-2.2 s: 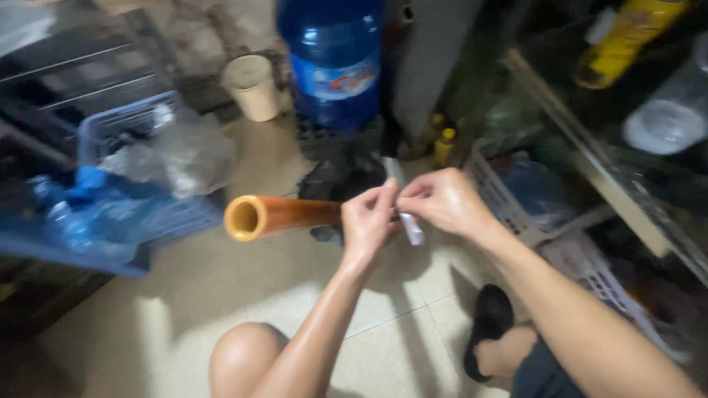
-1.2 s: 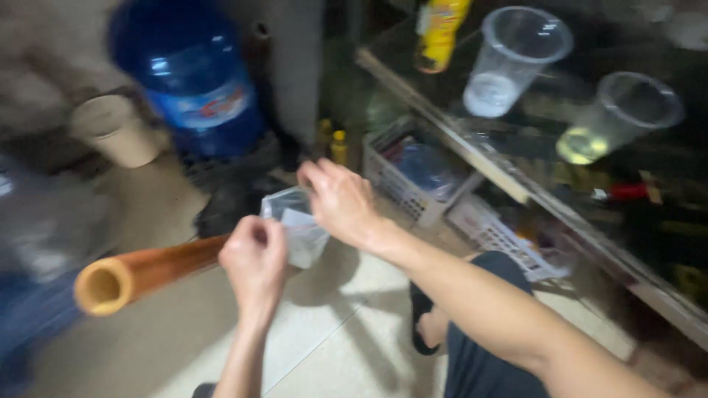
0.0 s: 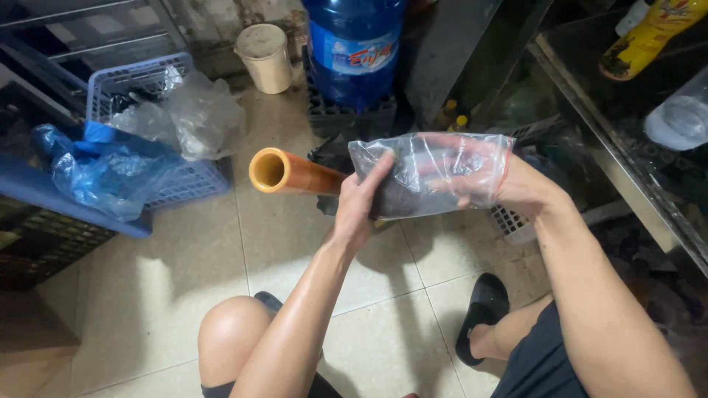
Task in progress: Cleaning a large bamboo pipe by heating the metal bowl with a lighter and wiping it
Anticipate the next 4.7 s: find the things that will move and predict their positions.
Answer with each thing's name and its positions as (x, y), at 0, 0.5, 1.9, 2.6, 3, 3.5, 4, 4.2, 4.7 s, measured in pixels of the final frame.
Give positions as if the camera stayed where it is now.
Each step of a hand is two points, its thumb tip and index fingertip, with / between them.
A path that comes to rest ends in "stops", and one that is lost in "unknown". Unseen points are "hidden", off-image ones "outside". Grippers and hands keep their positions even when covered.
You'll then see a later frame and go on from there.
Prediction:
clear zip bag of tobacco: (429, 175) (420, 178) (418, 172) (420, 175) (424, 173) (427, 169) (414, 205) (418, 201) (422, 190)
left hand: (397, 150)/(394, 161) (406, 154)/(402, 174) (394, 158)/(397, 161) (396, 162)/(398, 161) (398, 165)/(399, 159) (384, 155)/(395, 141) (404, 230)/(405, 206) (412, 217)/(409, 197) (408, 197)/(405, 192)
right hand: (433, 188)/(422, 134) (408, 185)/(403, 160) (409, 181)/(409, 179) (416, 181)/(406, 170) (420, 184)/(423, 185) (437, 161)/(442, 166) unknown

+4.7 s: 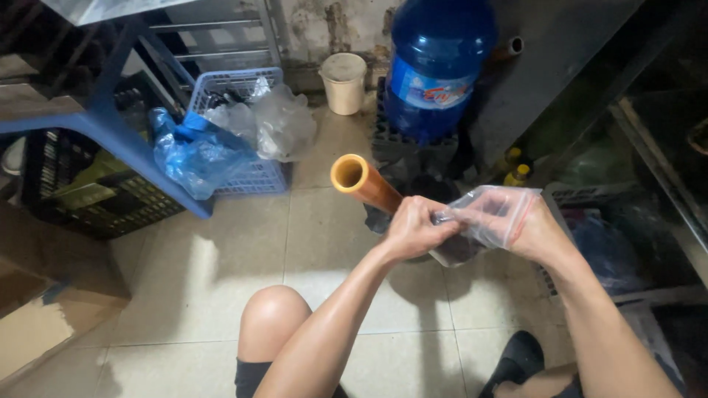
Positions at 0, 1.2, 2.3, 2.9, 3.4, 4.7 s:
clear zip bag of tobacco: (478, 223) (472, 208) (595, 250) outside hidden hidden
large bamboo pipe: (374, 188) (374, 188) (374, 188) (374, 188) (374, 188) (362, 179)
left hand: (461, 228)/(458, 223) (457, 223)/(448, 219) (523, 290)/(536, 254) (491, 263)/(487, 252) (407, 238)/(372, 217) (427, 192)/(404, 177)
right hand: (457, 221)/(461, 219) (533, 171)/(541, 168) (689, 264)/(684, 260) outside (548, 216)/(560, 215) (466, 194)/(472, 193)

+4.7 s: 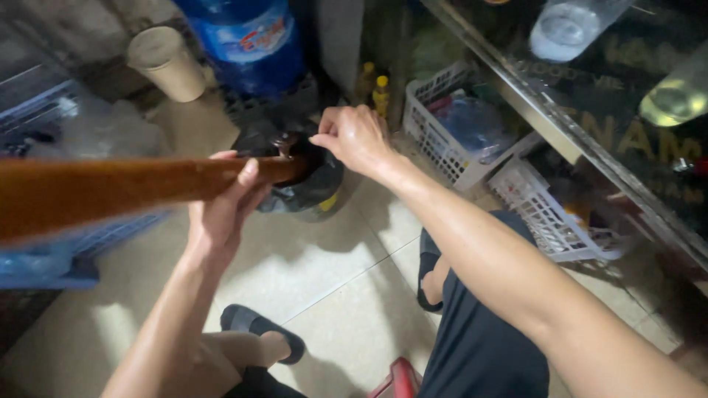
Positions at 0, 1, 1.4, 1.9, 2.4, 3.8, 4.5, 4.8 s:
large bamboo pipe: (183, 180) (169, 279) (165, 294) (171, 304) (179, 304) (162, 305) (166, 298) (163, 297)
left hand: (259, 161)/(236, 153) (242, 223)/(214, 206) (246, 226)/(218, 211) (256, 234)/(231, 216) (260, 234)/(236, 217) (249, 233)/(226, 215) (248, 231)/(224, 214) (244, 228)/(221, 212)
right hand: (314, 139)/(320, 134) (286, 145)/(284, 136) (290, 141)/(295, 137) (291, 147)/(288, 138) (293, 146)/(291, 139) (313, 161)/(285, 154) (323, 159)/(293, 150) (320, 164)/(290, 160)

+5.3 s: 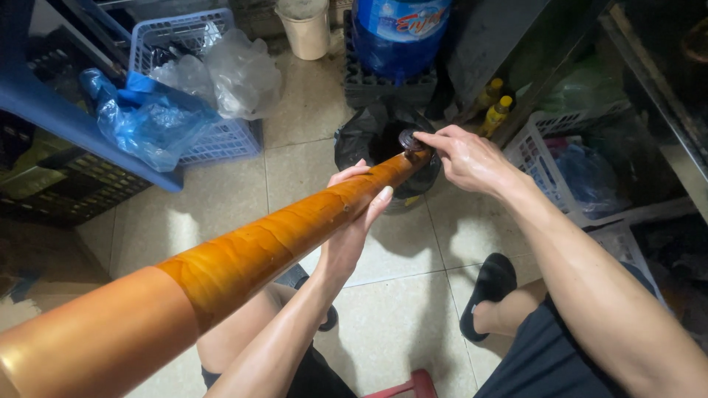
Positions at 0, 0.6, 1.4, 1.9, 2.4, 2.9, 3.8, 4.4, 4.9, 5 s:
large bamboo pipe: (310, 221) (312, 222) (308, 221) (306, 211) (305, 215) (298, 204) (306, 176) (335, 206) (428, 254) (431, 253)
red lighter: hidden hidden hidden hidden hidden hidden outside (657, 191) (457, 168) (453, 168)
left hand: (389, 190)/(368, 168) (392, 193)/(369, 171) (389, 190)/(366, 167) (386, 183)/(363, 162) (385, 183)/(362, 163) (381, 178)/(357, 158) (384, 175)/(365, 155) (404, 186)/(382, 161) (430, 227)/(422, 190) (434, 225)/(424, 188)
right hand: (445, 157)/(418, 136) (444, 162)/(416, 139) (442, 163)/(415, 137) (440, 157)/(418, 132) (431, 162)/(414, 135) (427, 178)/(414, 130) outside (650, 203)/(653, 193) (446, 147)/(451, 174) (439, 151)/(447, 178)

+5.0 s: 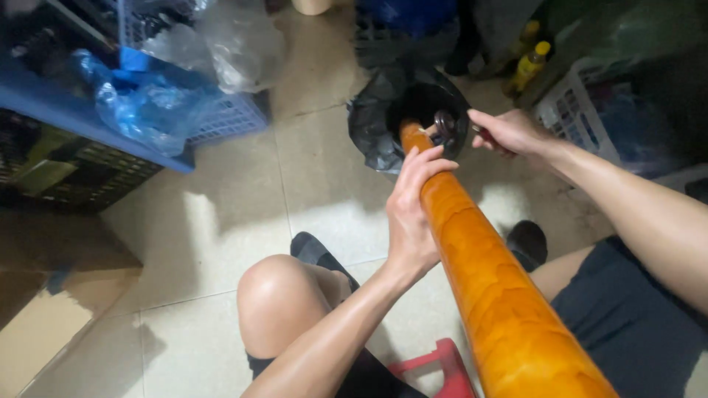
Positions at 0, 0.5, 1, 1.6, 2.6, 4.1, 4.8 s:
large bamboo pipe: (467, 241) (470, 249) (471, 250) (468, 250) (468, 250) (469, 252) (380, 223)
red lighter: (483, 133) (473, 131) (470, 130) (469, 130) (470, 127) (469, 127) (467, 122)
left hand: (469, 209)/(458, 167) (474, 203)/(459, 169) (478, 197)/(458, 170) (478, 200)/(456, 172) (479, 200)/(457, 171) (480, 201)/(458, 172) (441, 171)/(414, 149)
right hand: (468, 114)/(477, 144) (463, 118)/(459, 142) (464, 121)/(461, 143) (466, 120)/(460, 143) (468, 112)/(463, 141) (468, 115)/(464, 140) (451, 129)/(455, 94)

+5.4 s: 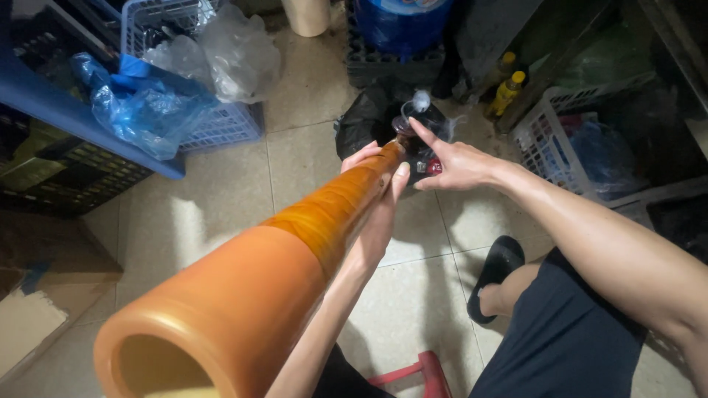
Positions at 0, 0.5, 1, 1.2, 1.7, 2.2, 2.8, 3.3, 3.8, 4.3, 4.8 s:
large bamboo pipe: (330, 210) (347, 221) (420, 246) (446, 251) (446, 254) stops
red lighter: (430, 167) (426, 166) (438, 155) (443, 151) (453, 141) (449, 142) stops
left hand: (409, 170)/(380, 154) (411, 173)/(384, 155) (436, 195)/(415, 168) (452, 208)/(432, 177) (450, 206)/(431, 183) stops
right hand: (417, 192)/(409, 120) (423, 178)/(405, 125) (423, 129)/(437, 118) (430, 123)/(433, 138) (453, 125)/(450, 146) (451, 133)/(445, 145) (452, 131)/(443, 140) stops

